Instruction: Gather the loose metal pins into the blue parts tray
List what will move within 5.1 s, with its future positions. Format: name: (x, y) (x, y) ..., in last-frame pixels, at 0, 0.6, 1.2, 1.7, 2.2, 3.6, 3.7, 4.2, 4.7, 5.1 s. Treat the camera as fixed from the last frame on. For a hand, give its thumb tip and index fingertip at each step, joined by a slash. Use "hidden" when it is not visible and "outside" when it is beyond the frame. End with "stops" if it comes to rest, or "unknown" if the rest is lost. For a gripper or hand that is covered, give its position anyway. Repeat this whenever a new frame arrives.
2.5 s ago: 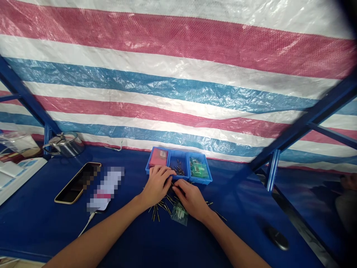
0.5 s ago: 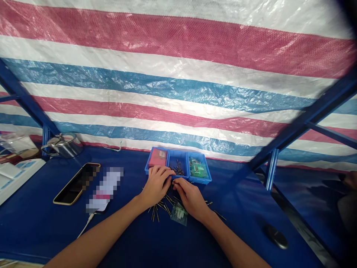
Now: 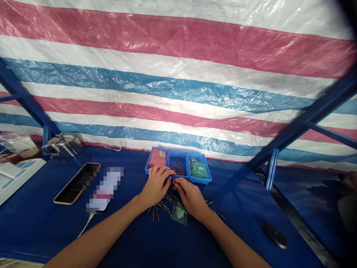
thin metal pin: (173, 182) (173, 183) (173, 184) (172, 184) (172, 185) (173, 187) (174, 188) (172, 188) (174, 191) (175, 191)
right hand: (178, 184)/(173, 186) (176, 185)/(173, 187) (175, 186)/(172, 189) (174, 187)/(172, 189) (174, 187)/(172, 189) (176, 190)/(175, 192) (177, 190)/(176, 192) (173, 191)/(172, 191) (177, 192)/(175, 192) (177, 193)/(176, 191)

